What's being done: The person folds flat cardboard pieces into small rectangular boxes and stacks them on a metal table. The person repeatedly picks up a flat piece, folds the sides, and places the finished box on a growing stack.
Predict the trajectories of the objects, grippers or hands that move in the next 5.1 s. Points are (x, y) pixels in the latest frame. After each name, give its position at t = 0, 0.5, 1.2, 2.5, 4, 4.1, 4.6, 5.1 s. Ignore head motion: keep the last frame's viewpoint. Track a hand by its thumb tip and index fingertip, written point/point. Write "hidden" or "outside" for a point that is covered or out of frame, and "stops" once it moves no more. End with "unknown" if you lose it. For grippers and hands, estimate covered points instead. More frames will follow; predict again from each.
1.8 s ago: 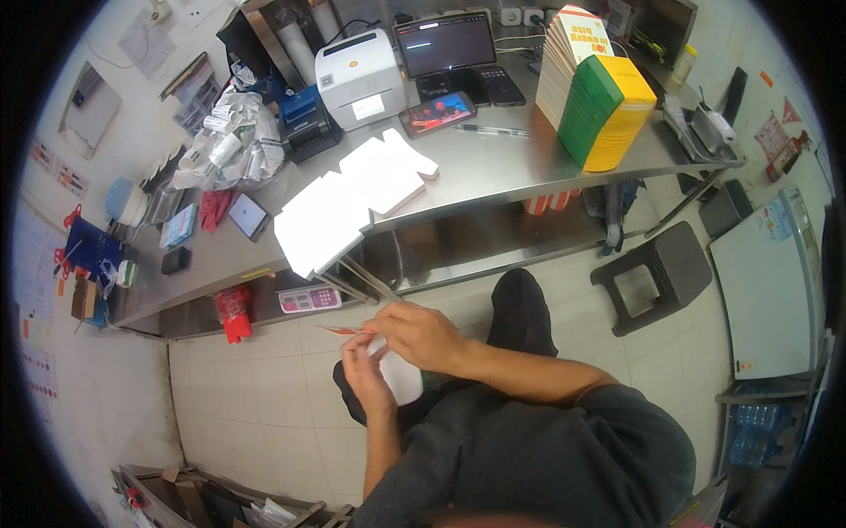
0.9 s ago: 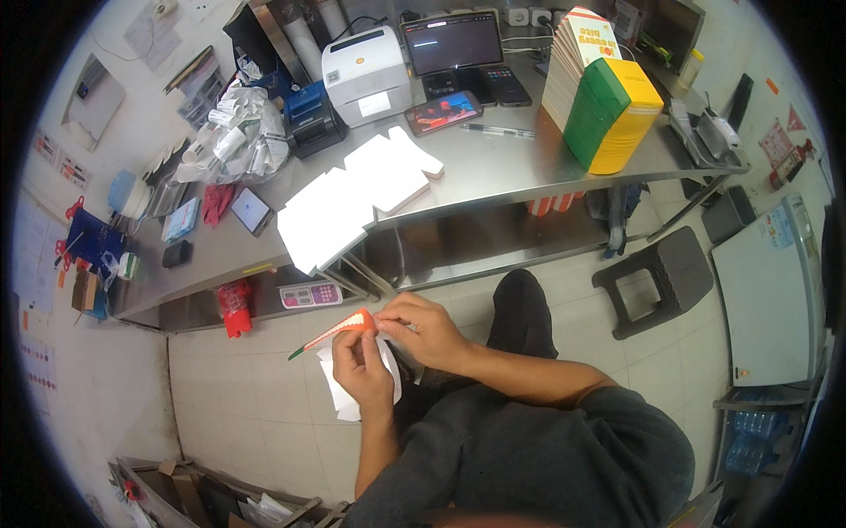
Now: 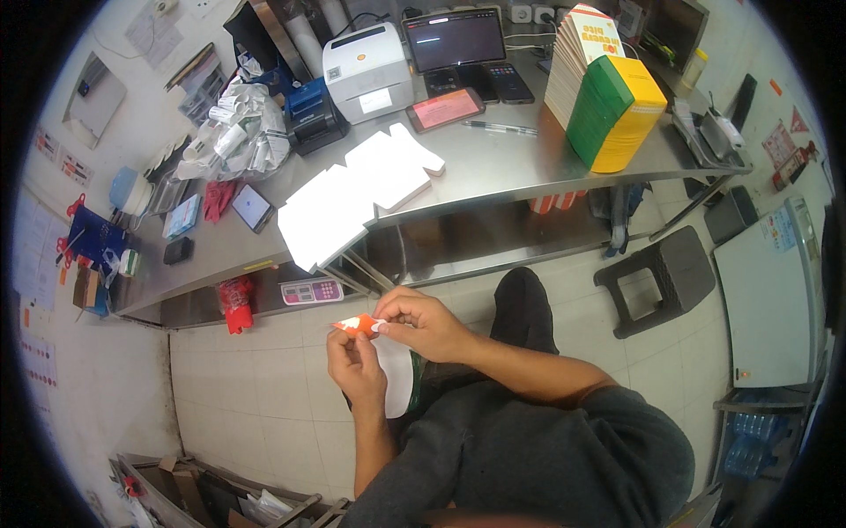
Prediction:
printed cardboard food box: (391, 362) (395, 364) (349, 333) (340, 326) (332, 315) (330, 321) (328, 334) (332, 331)
left hand: (358, 334)/(356, 327) (365, 338)/(362, 335) (353, 339)/(350, 332) (394, 361)/(380, 346) (380, 331)/(379, 327) stops
right hand: (382, 332)/(377, 324) (380, 329)/(375, 327) (371, 342)/(374, 331) (388, 333)/(386, 335) (392, 319)/(388, 317) (391, 325)/(386, 323) (393, 336)/(392, 332) (394, 337)/(396, 329)

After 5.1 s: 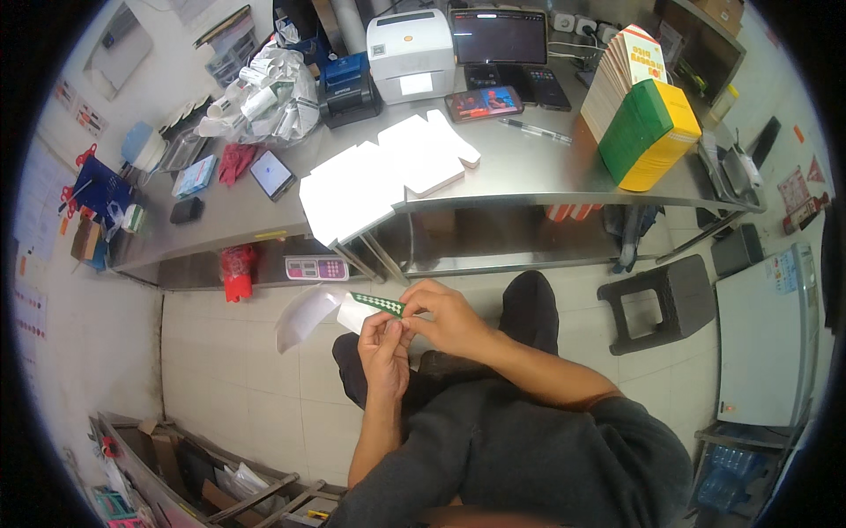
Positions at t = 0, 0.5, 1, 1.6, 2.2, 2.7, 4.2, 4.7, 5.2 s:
printed cardboard food box: (344, 310) (397, 293) (396, 305) (410, 305) (374, 289) (393, 318) (403, 343) (413, 350) (412, 347)
left hand: (392, 323)/(389, 316) (419, 348)/(418, 341) (419, 357)/(417, 348) (422, 355)/(415, 341) (408, 310)/(403, 307) (404, 321)/(406, 320) (372, 316)/(376, 303) (399, 316)/(399, 317) (392, 317)/(390, 310)
right hand: (407, 324)/(410, 316) (422, 310)/(419, 278) (418, 304)/(418, 285) (438, 287)/(438, 281) (431, 300)/(431, 290) (420, 321)/(422, 314) (406, 325)/(400, 312) (408, 309)/(403, 304) (406, 318)/(404, 310)

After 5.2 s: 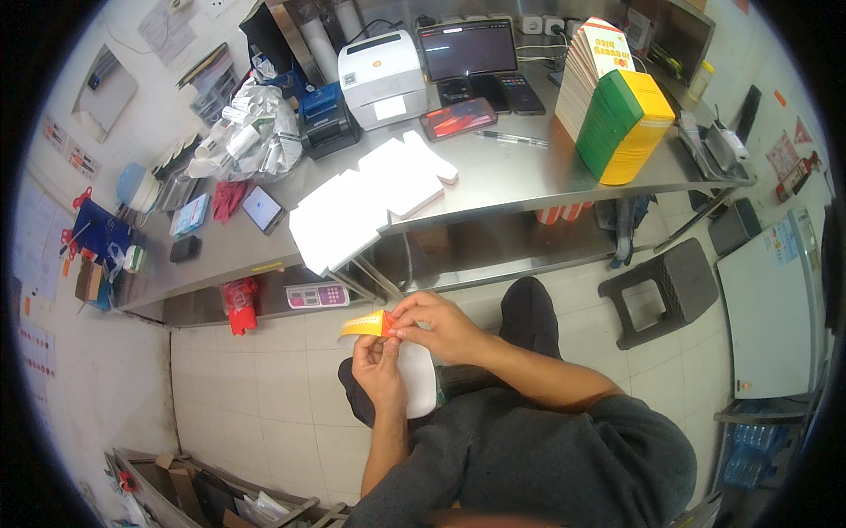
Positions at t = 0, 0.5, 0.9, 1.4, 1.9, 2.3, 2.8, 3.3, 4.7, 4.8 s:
printed cardboard food box: (410, 364) (374, 323) (420, 324) (423, 365) (425, 372) (414, 364) (386, 340) (402, 319) (617, 82) (616, 81)
left hand: (389, 337)/(386, 330) (393, 341)/(387, 335) (413, 369)/(418, 367) (356, 331)/(374, 319) (382, 326)/(392, 318) (383, 335)/(377, 323) (388, 349)/(392, 339) (419, 356)/(390, 327) (436, 327)/(433, 307) (439, 327)/(436, 307)
right hand: (401, 336)/(398, 329) (399, 338)/(399, 314) (444, 289)/(453, 275) (414, 309)/(402, 306) (409, 315)/(415, 326) (413, 335)/(415, 341) (411, 336)/(405, 325) (428, 298)/(419, 279) (620, 75)/(623, 80) (619, 73)/(623, 78)

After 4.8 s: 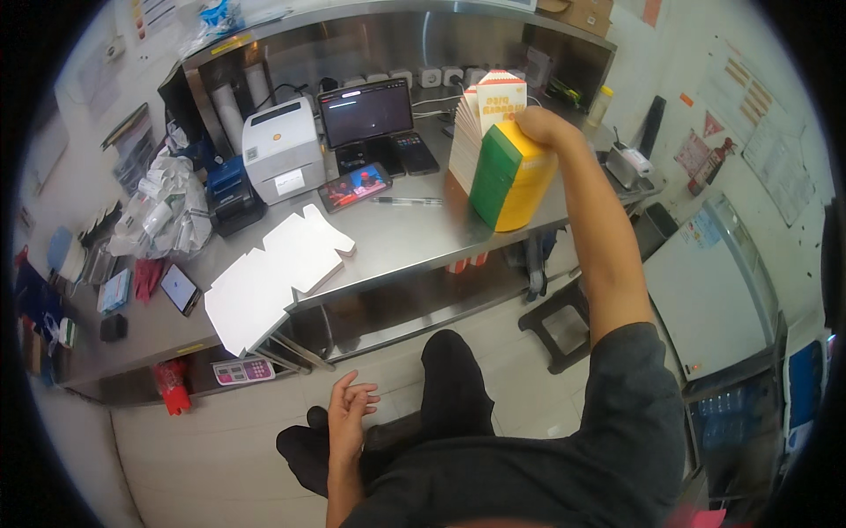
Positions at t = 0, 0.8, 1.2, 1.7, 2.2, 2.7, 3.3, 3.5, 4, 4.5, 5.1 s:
printed cardboard food box: (510, 127) (498, 129) (492, 131) (496, 117) (517, 126) stops
printed cardboard box blank: (279, 277) (279, 277) (279, 277) (279, 277) (276, 268) (275, 250) (245, 247) (205, 235) (267, 272) (266, 270) (230, 401)
left hand: (361, 393)/(355, 374) (351, 397)/(347, 381) (346, 391)/(343, 375) (318, 387)/(310, 370) (259, 329)/(251, 308) (229, 307)/(221, 310) (214, 310)/(207, 314) (188, 307)/(183, 314) (314, 408)/(295, 378) (322, 406)/(304, 388) (296, 409)/(292, 401)
right hand: (512, 118)/(517, 122) (474, 123)/(477, 112) (468, 121)/(484, 120) (469, 109)/(489, 105) (400, 351)/(402, 350) (392, 384)/(392, 382) (386, 393)/(387, 391) (372, 389)/(371, 383) (296, 394)/(282, 368) (311, 363)/(309, 366) (311, 405)/(305, 394)

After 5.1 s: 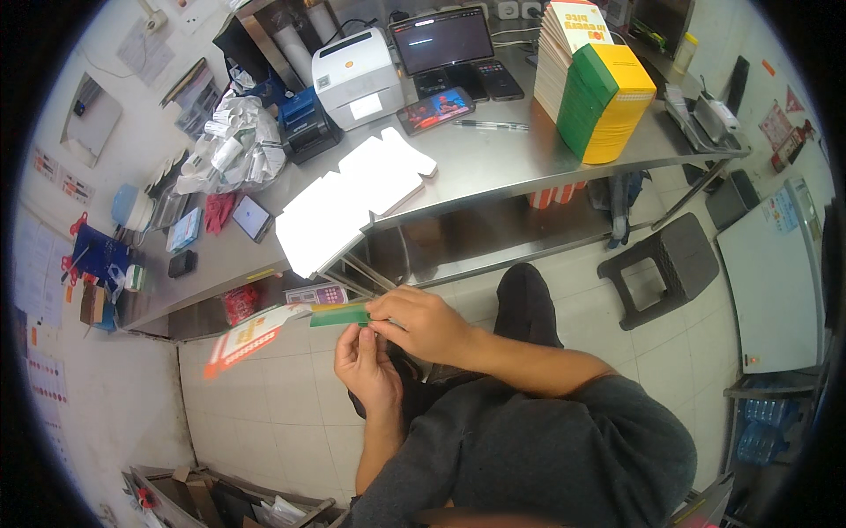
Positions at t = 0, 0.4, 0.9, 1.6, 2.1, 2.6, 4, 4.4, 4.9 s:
printed cardboard box blank: (293, 322) (316, 287) (294, 323) (317, 320) (328, 371) (337, 372) (330, 372) (325, 373) (337, 358)
left hand: (362, 332)/(359, 324) (361, 339)/(359, 336) (355, 348)/(353, 334) (388, 353)/(372, 332) (358, 348)/(343, 337) (364, 350)/(342, 341) (366, 346)/(353, 331) (355, 352)/(350, 334) (386, 347)/(375, 339)
right hand: (378, 327)/(373, 316) (378, 328)/(376, 326) (377, 343)/(377, 337) (379, 353)/(359, 331) (378, 334)/(370, 325) (376, 337)/(371, 324) (376, 335)/(376, 333) (374, 341)/(374, 335) (375, 369)/(353, 336)

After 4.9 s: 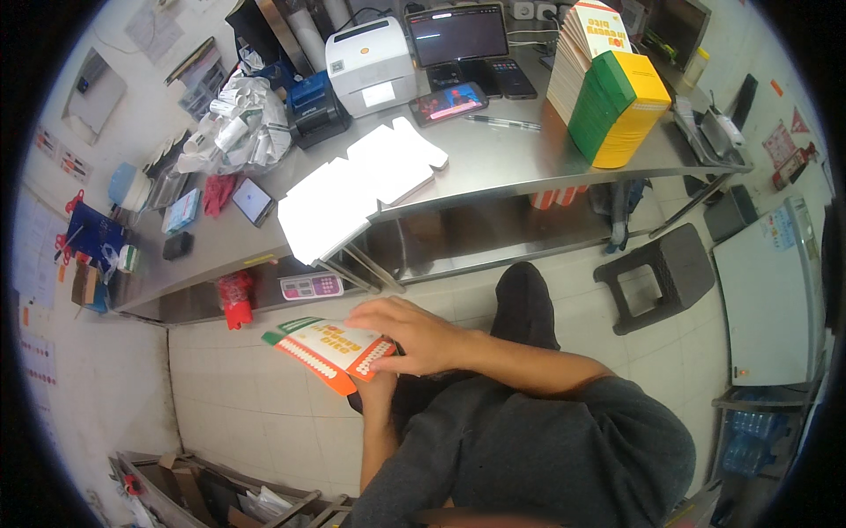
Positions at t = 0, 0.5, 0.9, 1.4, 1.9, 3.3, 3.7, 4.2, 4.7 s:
printed cardboard box blank: (337, 348) (398, 369) (397, 367) (386, 349) (390, 355) (343, 323) (331, 284) (338, 313) (331, 364)
left hand: (385, 340)/(374, 330) (349, 335)/(356, 325) (355, 328)/(352, 325) (369, 326)/(368, 323) (365, 327)/(362, 324) (364, 340)/(352, 325) (357, 357)/(362, 353) (385, 350)/(378, 332) (375, 326)/(375, 325)
right hand: (376, 361)/(355, 326) (384, 333)/(369, 321) (383, 325)/(378, 315) (379, 319)/(378, 312) (377, 316)/(375, 313) (374, 334)/(367, 314) (389, 287)/(383, 289) (394, 307)/(389, 306) (390, 325)/(382, 314)

